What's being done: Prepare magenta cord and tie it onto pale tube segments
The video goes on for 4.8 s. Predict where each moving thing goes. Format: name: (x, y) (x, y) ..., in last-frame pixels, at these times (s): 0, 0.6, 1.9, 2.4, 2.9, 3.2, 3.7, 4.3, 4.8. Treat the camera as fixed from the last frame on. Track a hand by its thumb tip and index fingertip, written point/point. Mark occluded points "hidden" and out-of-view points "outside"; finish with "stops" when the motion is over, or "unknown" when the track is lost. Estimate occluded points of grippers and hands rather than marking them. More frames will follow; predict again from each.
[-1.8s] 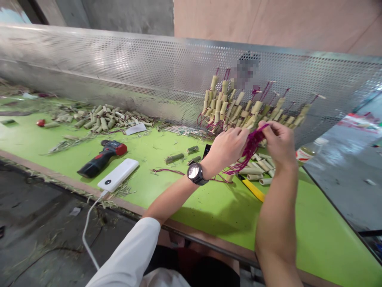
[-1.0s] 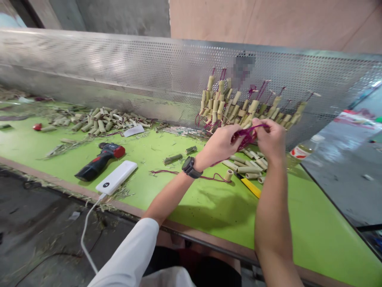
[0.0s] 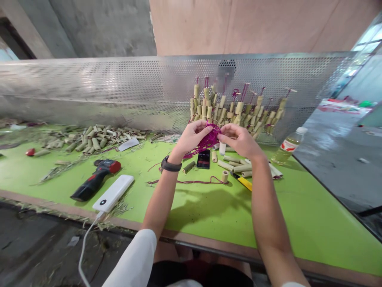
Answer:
right hand: (216, 138)/(218, 135) (209, 144)/(207, 142) (213, 130)/(215, 132) (212, 134)/(210, 130) (214, 133)/(212, 132) (215, 134)/(215, 134) (215, 133)/(214, 131) (218, 129)/(219, 131) (217, 128)/(219, 131)

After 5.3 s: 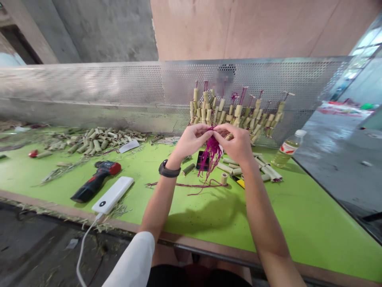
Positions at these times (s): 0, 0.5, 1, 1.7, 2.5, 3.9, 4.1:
bundle of magenta cords: (213, 144) (211, 146) (211, 143) (206, 143) stops
left hand: (216, 132)/(215, 133) (215, 132)/(214, 138) (214, 131)/(213, 135) (208, 131)/(208, 129) (209, 134)/(208, 132) (208, 130)/(210, 130) (209, 129)/(211, 130)
right hand: (213, 133)/(212, 132) (214, 133)/(214, 134) (220, 128)/(222, 131) (226, 123)/(230, 127) (210, 135)/(207, 131) (217, 127)/(217, 130) (211, 133)/(211, 131)

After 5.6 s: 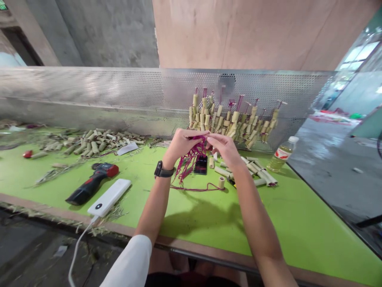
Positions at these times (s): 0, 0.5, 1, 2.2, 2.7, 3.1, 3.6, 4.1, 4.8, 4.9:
bundle of magenta cords: (196, 148) (200, 146) (205, 143) (206, 142) (195, 143) (191, 138) (184, 137) (181, 137) (186, 137) (185, 136)
left hand: (204, 138)/(209, 133) (204, 140)/(209, 136) (205, 136)/(211, 138) (209, 131)/(207, 131) (202, 133)/(202, 131) (192, 132)/(197, 130) (184, 130)/(188, 130) (182, 130)/(184, 130) (188, 123)/(182, 126) (187, 121)/(180, 125)
right hand: (205, 139)/(200, 138) (205, 138)/(205, 140) (219, 129)/(220, 132) (208, 135)/(208, 134) (223, 136)/(222, 141) (231, 140)/(228, 147) (245, 135)/(250, 148) (285, 123)/(279, 136) (230, 129)/(226, 132) (224, 132)/(222, 135)

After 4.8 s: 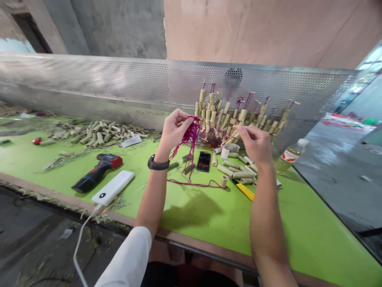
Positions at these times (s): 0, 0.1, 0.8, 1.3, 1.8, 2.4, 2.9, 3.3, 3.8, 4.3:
bundle of magenta cords: (191, 133) (190, 132) (188, 132) (189, 130) (192, 131) (196, 133) (189, 130) (189, 130) (187, 129) (199, 135)
left hand: (195, 118)/(188, 122) (194, 116)/(187, 121) (191, 114)/(184, 119) (191, 112)/(185, 117) (194, 115)/(188, 118) (198, 116)/(194, 119) (191, 114)/(184, 117) (190, 113)/(184, 117) (188, 112)/(181, 116) (201, 119)/(195, 122)
right hand: (239, 127)/(233, 130) (232, 130)/(228, 133) (229, 136)/(231, 141) (214, 150)/(222, 154) (218, 148)/(224, 152) (218, 149)/(220, 152) (217, 148)/(219, 148) (220, 145)/(223, 151) (232, 132)/(229, 138) (303, 126)/(284, 125)

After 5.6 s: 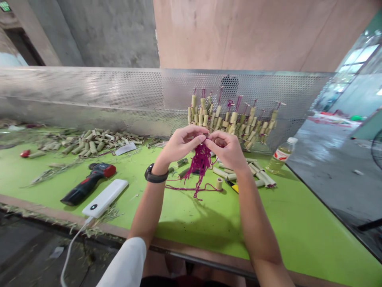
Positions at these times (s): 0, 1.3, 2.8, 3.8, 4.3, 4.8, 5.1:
bundle of magenta cords: (201, 156) (195, 149) (194, 147) (195, 147) (198, 149) (201, 150) (194, 159)
left hand: (207, 137)/(209, 134) (203, 137)/(202, 136) (205, 136)/(203, 136) (203, 136)/(203, 137) (208, 139)/(205, 141) (208, 145)/(204, 148) (209, 148)/(205, 151)
right hand: (204, 141)/(207, 144) (240, 126)/(247, 141) (202, 141)/(202, 140) (201, 139)/(211, 148) (220, 125)/(213, 127) (222, 130)/(231, 144) (229, 128)/(238, 142)

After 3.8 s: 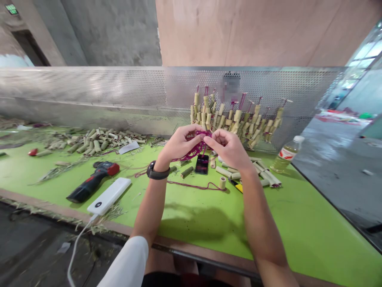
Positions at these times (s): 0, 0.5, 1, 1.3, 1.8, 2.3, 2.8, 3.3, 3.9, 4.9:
bundle of magenta cords: (198, 146) (201, 147) (204, 149) (197, 158) (203, 157) (207, 149) (207, 155) (209, 158) (216, 152) (220, 146)
left hand: (206, 135)/(206, 136) (212, 138)/(209, 140) (211, 143)/(207, 147) (212, 147)/(208, 150) (214, 143)/(209, 146) (215, 135)/(209, 140) (218, 138)/(217, 136) (215, 135)/(210, 140) (209, 127)/(205, 134) (214, 142)/(207, 148)
right hand: (204, 137)/(214, 146) (224, 123)/(216, 125) (225, 128)/(235, 143) (234, 126)/(242, 140) (242, 119)/(236, 137) (217, 132)/(230, 129) (211, 138)/(225, 127) (211, 145)/(224, 137) (219, 140)/(231, 129) (225, 131)/(237, 120)

